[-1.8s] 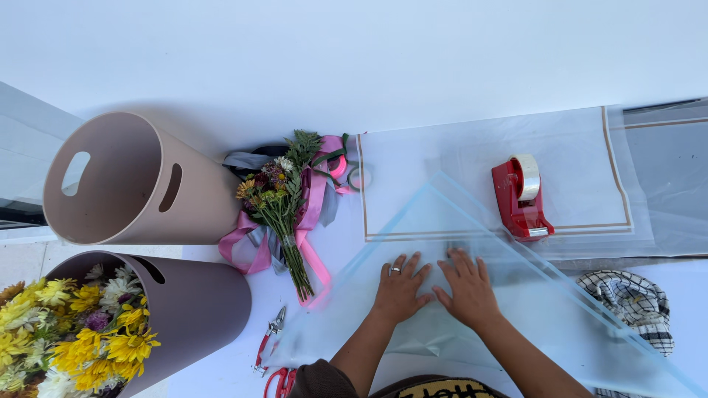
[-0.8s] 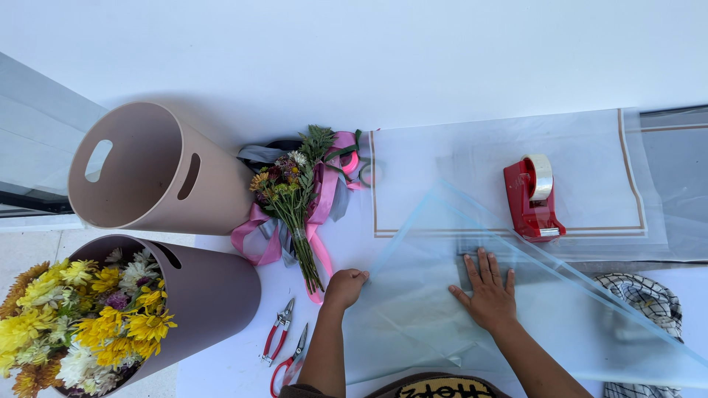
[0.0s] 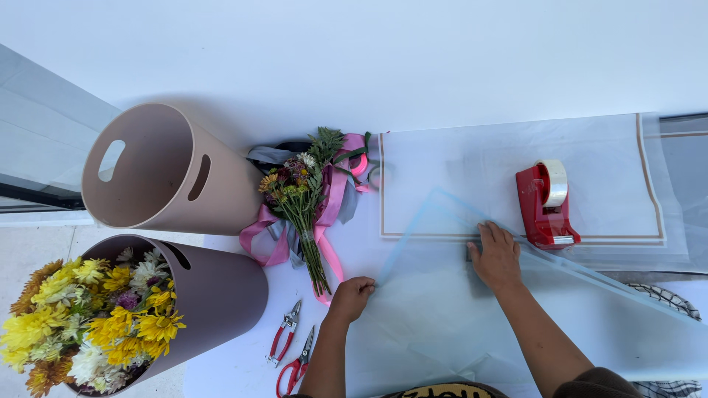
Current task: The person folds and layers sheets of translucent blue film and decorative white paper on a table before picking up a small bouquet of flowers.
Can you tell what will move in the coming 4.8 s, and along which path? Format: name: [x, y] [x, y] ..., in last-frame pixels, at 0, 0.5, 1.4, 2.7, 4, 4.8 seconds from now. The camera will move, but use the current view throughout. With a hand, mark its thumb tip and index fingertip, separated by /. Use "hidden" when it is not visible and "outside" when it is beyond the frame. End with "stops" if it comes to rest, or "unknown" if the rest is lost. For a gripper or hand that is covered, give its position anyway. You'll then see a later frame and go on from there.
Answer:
translucent blue film sheet: [459, 310] [456, 314] [454, 308] [454, 308] [455, 300] [466, 295]
left hand: [370, 288]/[372, 284] [368, 288]/[367, 287] [365, 284]/[367, 287] [432, 311]/[425, 295] [442, 371]/[452, 348] [396, 356]/[402, 335]
right hand: [473, 244]/[479, 227] [472, 249]/[477, 243] [483, 236]/[490, 237] [453, 307]/[458, 285] [477, 368]/[467, 344] [458, 360]/[445, 335]

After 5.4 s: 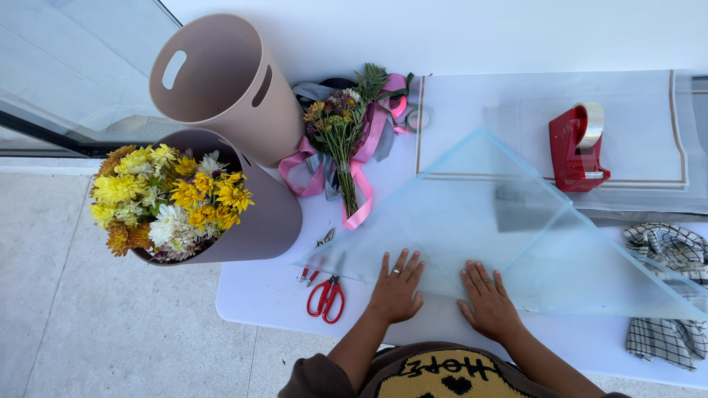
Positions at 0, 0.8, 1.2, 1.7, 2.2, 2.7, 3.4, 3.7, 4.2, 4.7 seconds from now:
translucent blue film sheet: [487, 234] [483, 243] [499, 258] [506, 253] [495, 255] [488, 256] [493, 255] [489, 253] [474, 257] [485, 256]
left hand: [420, 295]/[422, 263] [447, 294]/[429, 245] [463, 302]/[446, 259] [439, 275]/[429, 251] [400, 255]/[372, 233] [389, 250]/[388, 258] [385, 265]/[378, 266] [385, 268]/[379, 261] [418, 268]/[422, 243] unknown
right hand: [464, 300]/[463, 270] [500, 300]/[523, 270] [488, 303]/[500, 270] [500, 299]/[511, 261] [436, 287]/[445, 254] [427, 291]/[444, 251] [428, 282]/[448, 243] unknown

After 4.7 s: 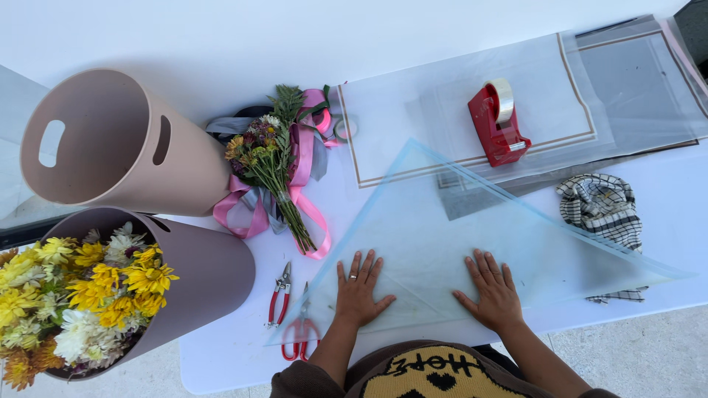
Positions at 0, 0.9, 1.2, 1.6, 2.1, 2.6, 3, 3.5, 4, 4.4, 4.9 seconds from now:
translucent blue film sheet: [442, 250] [445, 248] [445, 252] [451, 247] [444, 253] [433, 230] [432, 234] [437, 235] [444, 235] [448, 239] [447, 222]
right hand: [456, 296]/[467, 258] [526, 283]/[533, 254] [472, 296]/[465, 270] [474, 296]/[465, 265] [452, 252]/[449, 230] [423, 220]/[417, 204] [420, 220]/[417, 194] [453, 189]/[460, 166] [458, 201]/[454, 199] [453, 217]/[452, 212] [454, 191]/[456, 180]

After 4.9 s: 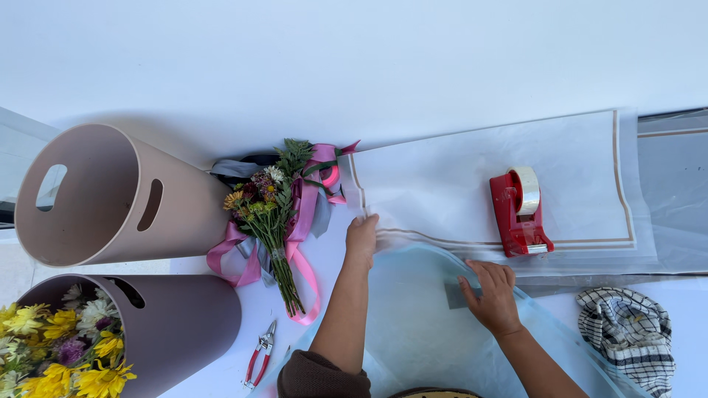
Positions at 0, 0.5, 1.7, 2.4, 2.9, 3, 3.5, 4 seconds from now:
translucent blue film sheet: [440, 332] [327, 388] stops
white paper sheet with gold border: [485, 188] [490, 192] [445, 201] [436, 303] [437, 300] [434, 296] [419, 285] [409, 288]
red tape dispenser: [519, 214] [519, 214] [552, 210] [476, 211] [462, 206] stops
left hand: [375, 218]/[375, 224] [430, 253]/[411, 210] [466, 243]/[472, 245] [409, 359]/[415, 365] [426, 350]/[425, 354] [431, 339]/[426, 332] [397, 314]/[385, 305] [317, 317]/[275, 300]
right hand: [459, 280]/[463, 268] [482, 279]/[484, 270] [528, 251]/[557, 245] [463, 243]/[492, 232] [449, 261]/[508, 238] [434, 312]/[446, 276] [510, 303]/[498, 303] [533, 286]/[535, 288]

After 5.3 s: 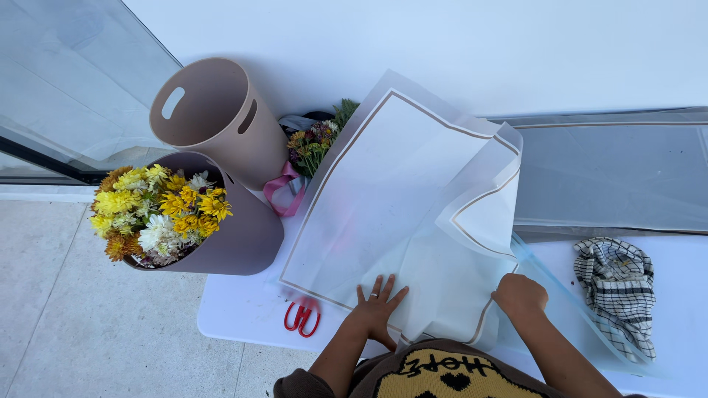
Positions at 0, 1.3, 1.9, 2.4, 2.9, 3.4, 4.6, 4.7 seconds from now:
white paper sheet with gold border: [409, 221] [423, 236] [440, 233] [447, 238] [434, 243] [425, 254] [429, 242] [429, 243]
left hand: [395, 354]/[407, 287] [353, 278]/[356, 286] [349, 241]/[346, 257] [356, 255]/[340, 263] [313, 268]/[307, 279] [346, 261]/[342, 261] [349, 224]/[344, 227] [351, 223]/[345, 223]
right hand: [504, 294]/[507, 304] [496, 283]/[524, 260] [502, 324]/[502, 299] [536, 284]/[542, 301] [540, 279]/[543, 294] [492, 284]/[508, 265] [491, 220]/[503, 231] [493, 217]/[503, 224]

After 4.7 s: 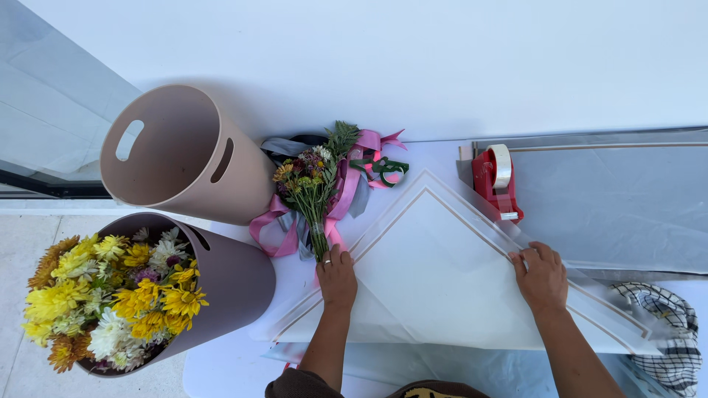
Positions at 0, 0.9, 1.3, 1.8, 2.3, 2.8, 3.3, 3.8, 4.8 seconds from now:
white paper sheet with gold border: [440, 285] [450, 319] [448, 349] [450, 334] [449, 318] [455, 325] [455, 334] [456, 319] [456, 318]
left hand: [352, 261]/[344, 260] [349, 281]/[347, 284] [360, 304]/[347, 313] [363, 296]/[349, 302] [365, 283]/[351, 288] [441, 333]/[431, 308] [448, 343]/[434, 306] [448, 329]/[435, 292] [455, 389]/[432, 331]
right hand: [513, 256]/[523, 262] [538, 287]/[547, 281] [540, 322]/[548, 337] [540, 318]/[548, 331] [536, 300]/[545, 313] [533, 301]/[544, 312] [464, 377]/[469, 350] [482, 382]/[481, 343] [519, 351]/[532, 323]

